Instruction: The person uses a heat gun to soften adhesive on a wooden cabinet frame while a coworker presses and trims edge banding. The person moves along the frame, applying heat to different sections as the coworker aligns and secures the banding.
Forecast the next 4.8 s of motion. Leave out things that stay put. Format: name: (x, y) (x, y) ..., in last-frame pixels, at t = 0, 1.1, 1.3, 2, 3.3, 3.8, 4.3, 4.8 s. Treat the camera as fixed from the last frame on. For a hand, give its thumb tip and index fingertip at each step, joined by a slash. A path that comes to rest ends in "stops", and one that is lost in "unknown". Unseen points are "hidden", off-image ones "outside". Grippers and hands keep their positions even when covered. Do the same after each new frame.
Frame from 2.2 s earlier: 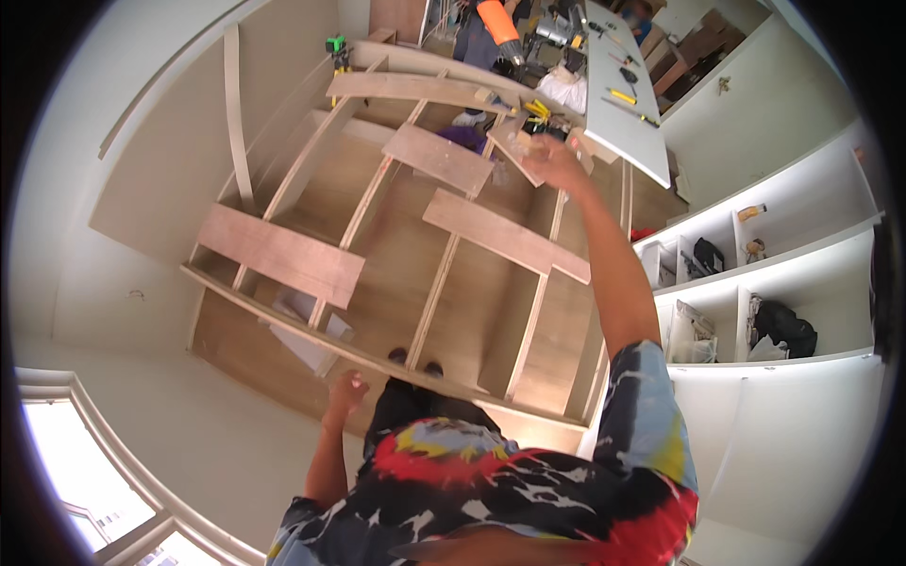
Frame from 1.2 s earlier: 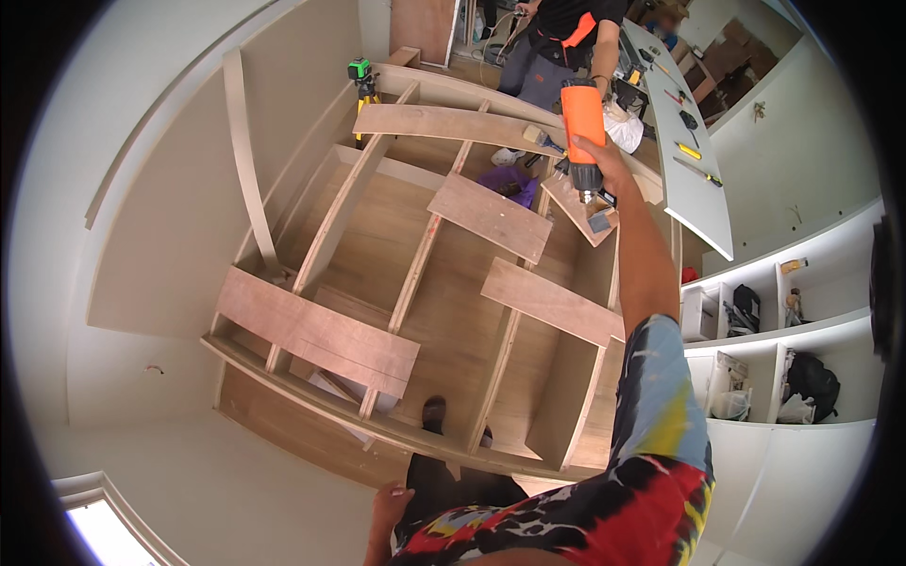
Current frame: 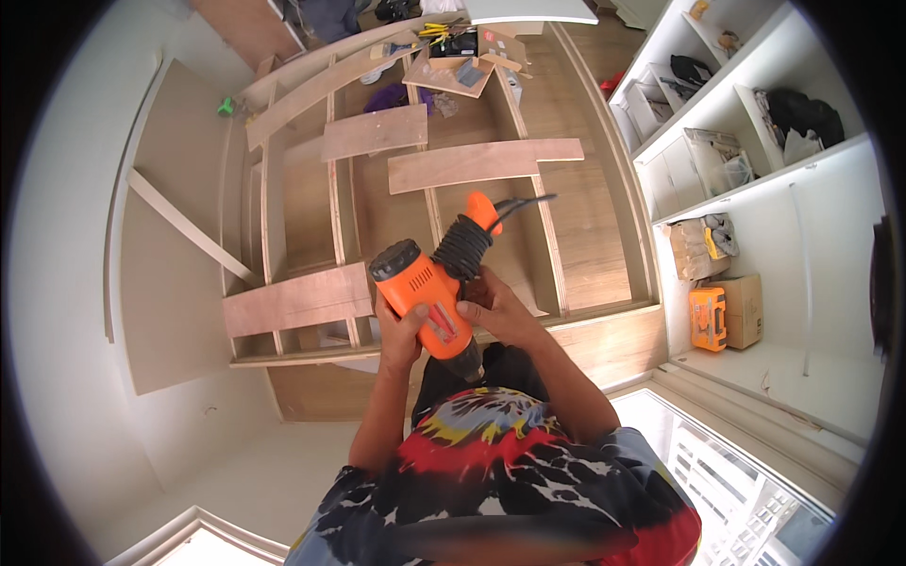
orange heat gun with black cord: (436, 283) (451, 296) (445, 284) (436, 369) (583, 276) (570, 272) (565, 276) (571, 266)
left hand: (423, 305)/(405, 272) (429, 304)/(409, 252) (432, 297)/(410, 243) (436, 393)/(473, 336) (530, 261)/(534, 254) (519, 258)/(576, 274) (520, 269)/(576, 288) (507, 259)/(567, 293)
right hand: (462, 305)/(458, 273) (462, 307)/(464, 299) (467, 291)/(471, 282) (492, 354)/(461, 317) unknown

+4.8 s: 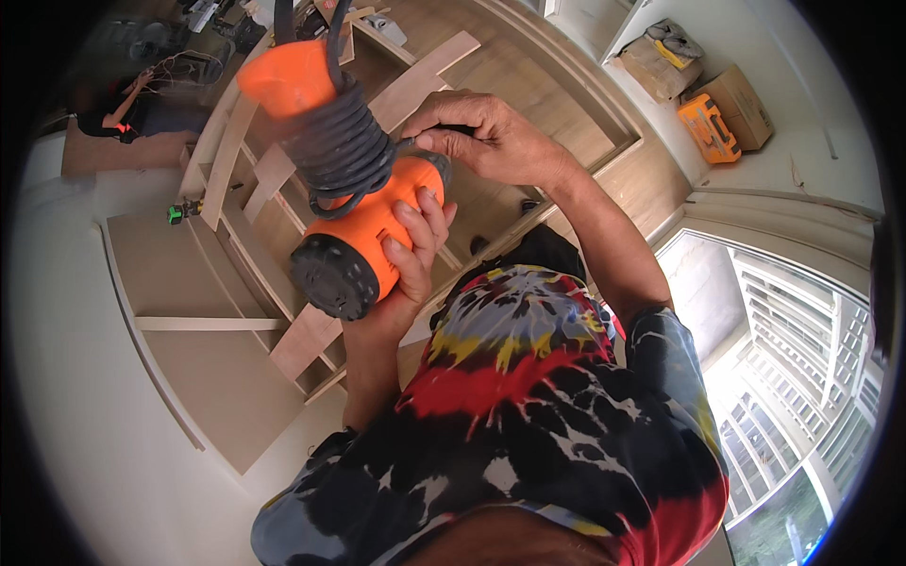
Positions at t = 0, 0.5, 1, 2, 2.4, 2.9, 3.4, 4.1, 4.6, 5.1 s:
orange heat gun with black cord: (361, 198) (326, 214) (328, 236) (439, 189) (436, 177) (431, 177) (432, 177) (433, 172) (435, 168) (431, 163)
left hand: (356, 213)/(451, 199) (320, 224)/(381, 181) (321, 225)/(374, 188) (404, 235)/(471, 229) (454, 214)/(406, 178) (444, 197)/(404, 174) (450, 190)/(406, 170) (439, 190)/(408, 171) (438, 186)/(411, 168) (440, 179)/(411, 162)
right hand: (418, 146)/(402, 141) (374, 191)/(360, 180) (376, 228)/(382, 197) (428, 135)/(437, 109) (466, 103)/(454, 114) (472, 165)/(480, 145) (480, 159)/(481, 138) (501, 128)/(508, 110) (498, 149)/(510, 123) (482, 165)/(483, 159)

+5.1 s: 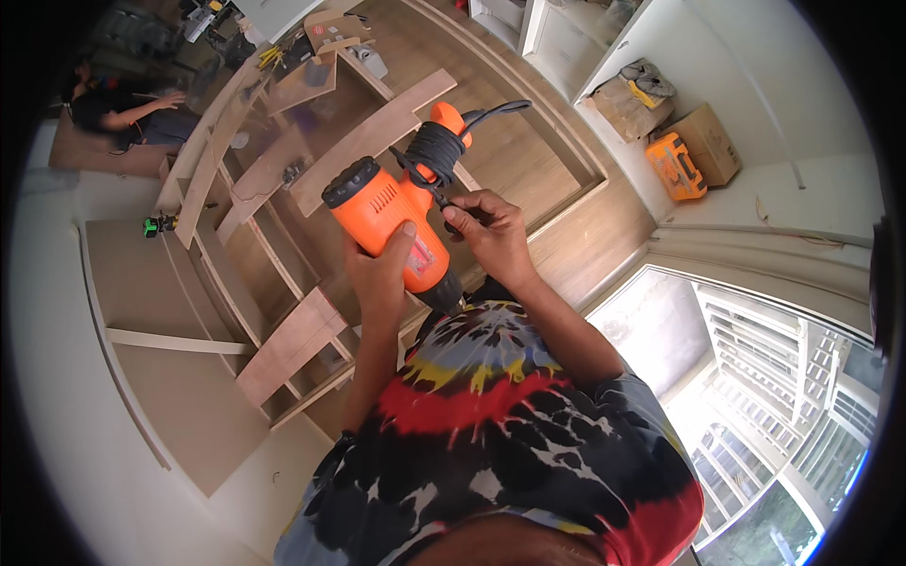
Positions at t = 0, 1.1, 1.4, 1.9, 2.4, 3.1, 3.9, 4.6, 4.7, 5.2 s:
orange heat gun with black cord: (398, 209) (418, 216) (423, 227) (422, 213) (426, 211) (406, 214) (425, 220) (425, 264) (423, 268) (443, 278)
left hand: (405, 225)/(379, 207) (426, 235)/(394, 213) (435, 247)/(400, 220) (435, 238)/(397, 210) (441, 239)/(405, 210) (408, 238)/(383, 211) (440, 257)/(396, 214) (417, 287)/(400, 235) (416, 285)/(403, 236) (441, 288)/(433, 251)
right hand: (445, 212)/(448, 205) (453, 248)/(454, 198) (466, 243)/(462, 200) (454, 238)/(453, 186) (472, 224)/(471, 184) (474, 185)/(485, 174) (498, 177)/(501, 166) (495, 221)/(475, 215) (498, 222)/(479, 216) (505, 267)/(505, 255)

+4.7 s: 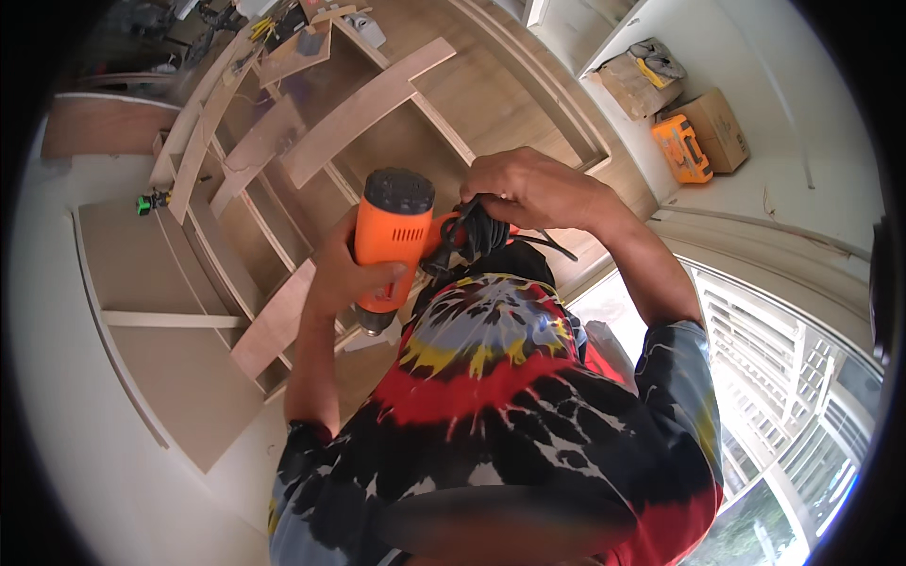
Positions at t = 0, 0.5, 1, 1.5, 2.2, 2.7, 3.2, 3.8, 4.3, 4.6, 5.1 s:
orange heat gun with black cord: (411, 241) (432, 251) (436, 260) (438, 252) (448, 252) (451, 253) (455, 252) (450, 253) stops
left hand: (402, 259)/(391, 206) (429, 262)/(423, 221) (437, 251)/(440, 236) (444, 241)/(447, 234) (453, 248)/(437, 236) (462, 258)/(430, 238) (469, 257)/(432, 234) (459, 250)/(429, 238) (454, 251)/(429, 237) (454, 248)/(430, 239) (447, 252)/(428, 237)
right hand: (491, 194)/(470, 187) (498, 240)/(498, 228) (497, 243)/(500, 235) (489, 233)/(492, 215) (495, 262)/(496, 225) (491, 268)/(499, 230) (505, 259)/(502, 225) (496, 245)/(491, 229) (491, 260)/(493, 237) (481, 246)/(498, 226) (487, 261)/(501, 238)

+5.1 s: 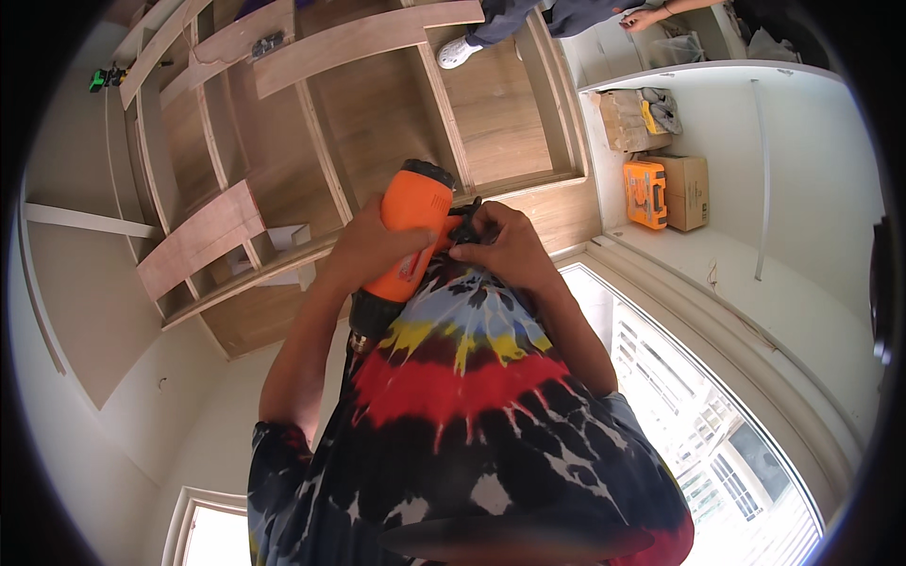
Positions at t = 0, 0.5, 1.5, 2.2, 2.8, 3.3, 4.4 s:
orange heat gun with black cord: (416, 233) (414, 244) (448, 223) (476, 202) (468, 197) (470, 198) (475, 202)
left hand: (426, 235)/(399, 207) (416, 254)/(412, 206) (433, 230)/(422, 173) (493, 230)/(488, 219) (481, 218)/(471, 212) (471, 220)/(473, 210) (480, 228)/(488, 218)
right hand: (459, 254)/(479, 235) (499, 242)/(488, 228) (487, 238)/(497, 237) (512, 228)/(512, 222) (498, 229)/(499, 218) (497, 231)/(499, 228) (504, 229)/(510, 224)

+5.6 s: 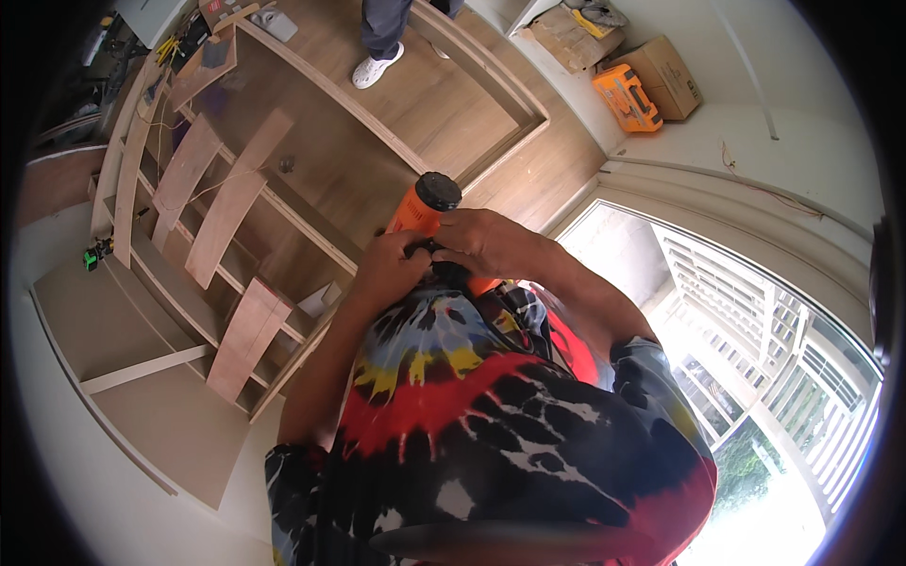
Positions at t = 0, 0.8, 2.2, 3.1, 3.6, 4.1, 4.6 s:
orange heat gun with black cord: (426, 224) (425, 230) (423, 235) (420, 229) (429, 253) (422, 255) (381, 206)
left hand: (420, 252)/(424, 245) (426, 255)/(431, 246) (418, 255)/(436, 253) (411, 245)/(409, 254) (438, 249)/(442, 224) (434, 253)/(427, 229) (388, 201)/(374, 188)
right hand: (438, 263)/(448, 250) (444, 267)/(456, 258) (443, 247)/(446, 247) (444, 247)/(444, 239) (474, 233)/(468, 225) (488, 190)/(487, 194) (473, 205)/(466, 206)

